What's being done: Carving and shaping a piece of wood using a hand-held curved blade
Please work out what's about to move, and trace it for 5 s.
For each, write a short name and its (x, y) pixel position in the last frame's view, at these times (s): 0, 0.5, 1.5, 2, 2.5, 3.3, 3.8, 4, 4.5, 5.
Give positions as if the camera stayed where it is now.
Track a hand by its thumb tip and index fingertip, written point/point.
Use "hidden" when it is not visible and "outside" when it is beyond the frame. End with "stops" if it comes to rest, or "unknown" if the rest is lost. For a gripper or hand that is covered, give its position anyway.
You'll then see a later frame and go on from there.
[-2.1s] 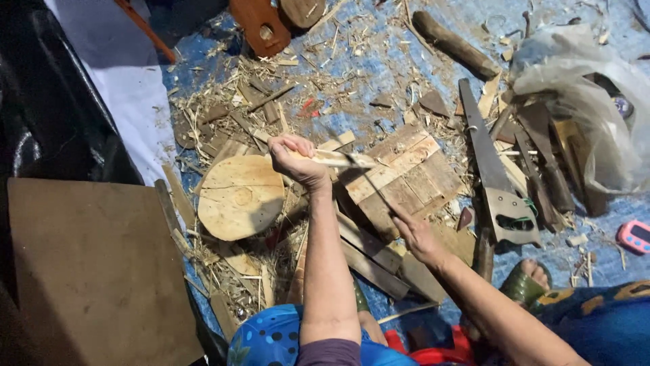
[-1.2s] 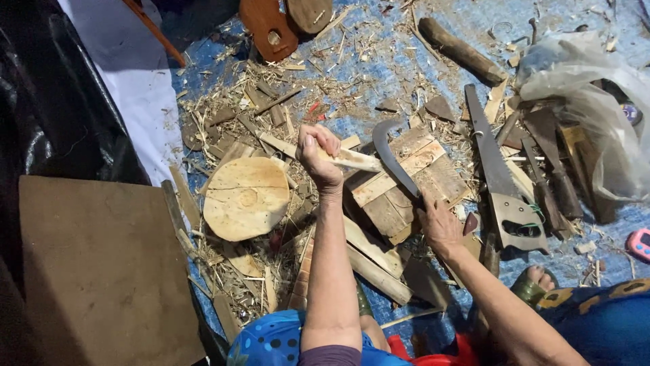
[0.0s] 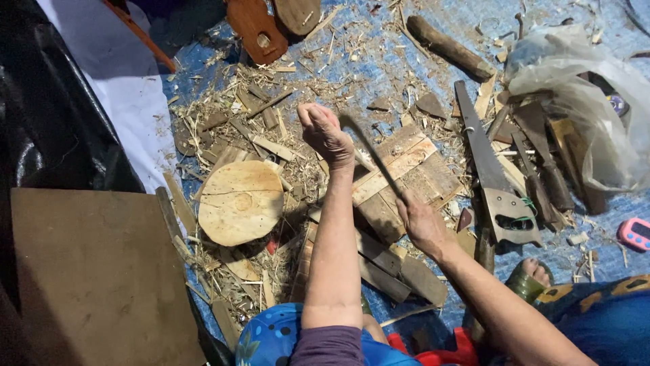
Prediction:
pale wooden stick: (348, 149) (351, 151) (353, 157) (349, 157) (345, 157) (349, 158) (348, 157) (338, 154) (342, 159) (330, 156)
curved billhook knife: (386, 173) (388, 184) (383, 168) (386, 187) (386, 176) (380, 175) (385, 183) (381, 171) (386, 188) (389, 185)
left hand: (323, 111)/(329, 109) (307, 115)/(321, 122) (308, 118)/(319, 118) (301, 123)/(312, 120) (289, 127)/(305, 130) (305, 123)/(316, 126) (294, 129)/(310, 131) (298, 127)/(302, 121) (292, 132)/(313, 137) (284, 133)/(303, 141)
right hand: (397, 204)/(399, 203) (399, 212)/(402, 212) (394, 202)/(397, 200) (397, 217)/(402, 218) (396, 207)/(400, 210) (389, 205)/(391, 207) (394, 209)/(400, 209) (391, 202)/(398, 203) (399, 213)/(402, 215) (397, 212)/(401, 206)

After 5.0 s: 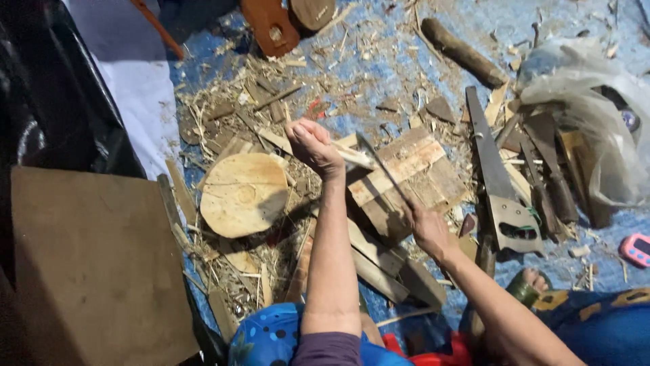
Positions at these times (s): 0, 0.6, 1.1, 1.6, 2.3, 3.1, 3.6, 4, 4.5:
pale wooden stick: (338, 150) (344, 154) (347, 157) (343, 159) (336, 158) (337, 161) (343, 161) (351, 159) (360, 160)
curved billhook knife: (393, 183) (407, 171) (378, 181) (391, 194) (383, 192) (390, 185) (402, 168) (383, 142) (383, 142)
left hand: (293, 125)/(311, 134) (311, 131)/(325, 132) (314, 145)/(330, 155) (298, 147)/(317, 157) (285, 150)/(307, 155) (294, 146)/(315, 156) (313, 139)/(326, 152) (322, 136)/(334, 151) (341, 136)/(351, 153)
right hand: (400, 210)/(403, 204) (415, 201)/(416, 180) (390, 216)/(384, 194) (394, 217)/(388, 195) (391, 214)/(383, 195) (405, 214)/(399, 198) (415, 195)/(415, 180) (371, 161)/(377, 154) (374, 163)/(378, 164)

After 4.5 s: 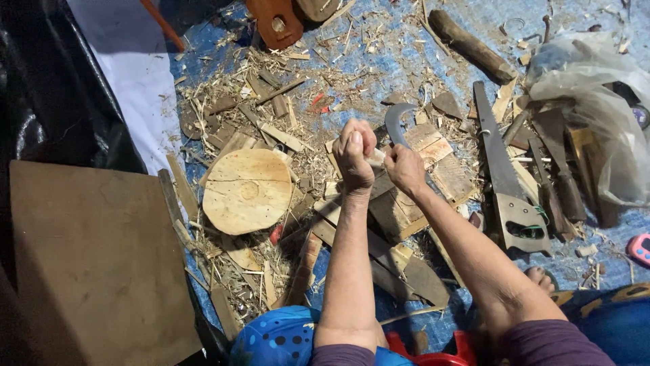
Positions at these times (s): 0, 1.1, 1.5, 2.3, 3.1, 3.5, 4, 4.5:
pale wooden stick: (374, 157) (379, 153) (365, 153) (368, 140) (377, 146) (367, 144) (372, 150) (352, 145)
curved billhook knife: (400, 140) (400, 140) (421, 166) (407, 184) (406, 175) (403, 174) (398, 169) (398, 176)
left hand: (359, 132)/(368, 150) (362, 128)/(369, 146) (336, 129)/(350, 146) (325, 91)/(341, 107) (332, 95)/(347, 105) (327, 98)/(345, 113) (323, 104)/(344, 118) (296, 110)/(326, 126)
right hand: (385, 159)/(389, 160) (388, 158)/(389, 159) (416, 183)/(426, 166) (406, 211)/(411, 204) (408, 205)/(412, 192) (406, 201)/(407, 198) (403, 196)/(407, 199) (414, 208)/(403, 194)

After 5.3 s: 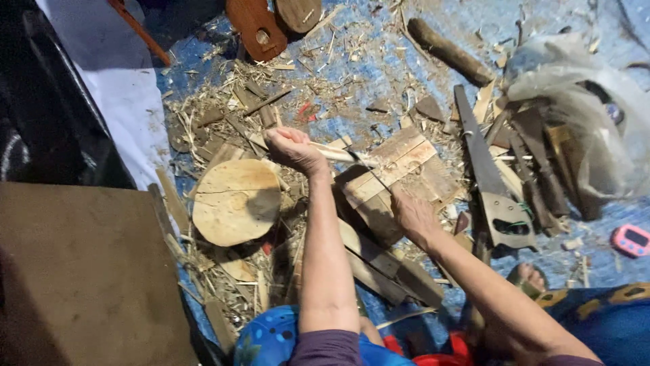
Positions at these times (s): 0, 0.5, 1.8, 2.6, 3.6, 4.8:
pale wooden stick: (321, 150) (313, 150) (337, 154) (303, 161) (353, 150) (359, 158)
curved billhook knife: (380, 181) (378, 173) (371, 181) (387, 191) (428, 166) (414, 168)
left hand: (268, 127)/(288, 137) (259, 131)/(278, 140) (294, 114)/(313, 127) (229, 155)/(254, 158) (324, 131)/(334, 138) (330, 132)/(346, 144)
right hand: (395, 212)/(397, 209) (391, 209)/(389, 181) (380, 213)/(374, 189) (395, 221)/(392, 199) (429, 194)/(430, 174) (420, 208)/(427, 183)

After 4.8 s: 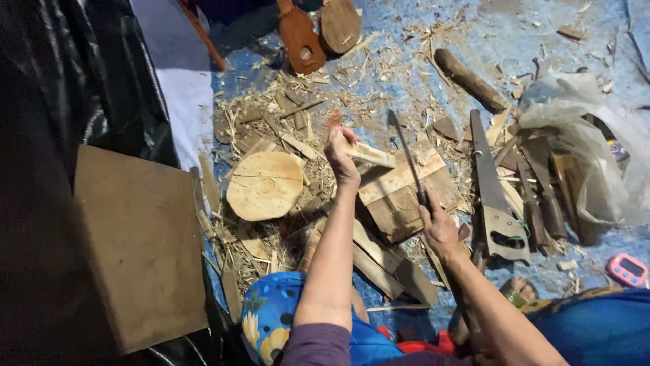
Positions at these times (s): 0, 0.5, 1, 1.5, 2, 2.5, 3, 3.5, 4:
pale wooden stick: (364, 154) (354, 150) (358, 144) (371, 147) (374, 150) (363, 134) (367, 140) (363, 139) (362, 135)
curved billhook knife: (414, 173) (396, 184) (397, 184) (397, 178) (399, 185) (400, 169) (398, 170) (398, 167) (401, 162)
left hand: (340, 129)/(353, 141) (328, 131)/(341, 146) (332, 118)/(342, 133) (342, 109)/(353, 123) (341, 108)/(353, 124) (330, 97)/(351, 119) (333, 101)/(353, 122) (327, 100)/(346, 121) (327, 99)/(347, 121)
right hand: (417, 209)/(425, 188) (405, 216)/(403, 196) (408, 215)/(407, 197) (407, 209)/(408, 190) (408, 215)/(407, 196) (409, 203)/(409, 182) (408, 207)/(408, 186) (405, 201)/(405, 180) (410, 197)/(411, 176)

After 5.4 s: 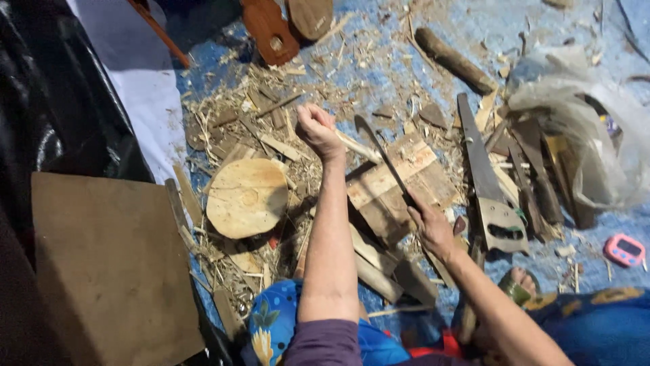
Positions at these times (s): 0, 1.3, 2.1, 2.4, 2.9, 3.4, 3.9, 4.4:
pale wooden stick: (345, 140) (350, 144) (345, 140) (348, 142) (347, 142) (326, 145) (331, 139) (335, 136)
curved billhook knife: (395, 175) (401, 156) (396, 169) (397, 188) (397, 190) (396, 181) (386, 177) (378, 175)
left hand: (299, 106)/(323, 126) (306, 100)/(329, 123) (299, 103)/(322, 125) (303, 102)/(326, 124) (301, 100)/(325, 121) (267, 117)/(288, 136) (281, 106)/(305, 125) (285, 102)/(309, 120)
right hand: (411, 212)/(409, 191) (409, 203)/(411, 179) (409, 211)/(409, 190) (405, 216)/(400, 196) (408, 222)/(408, 204) (405, 214)/(402, 193) (402, 212)/(398, 191) (397, 213)/(395, 190)

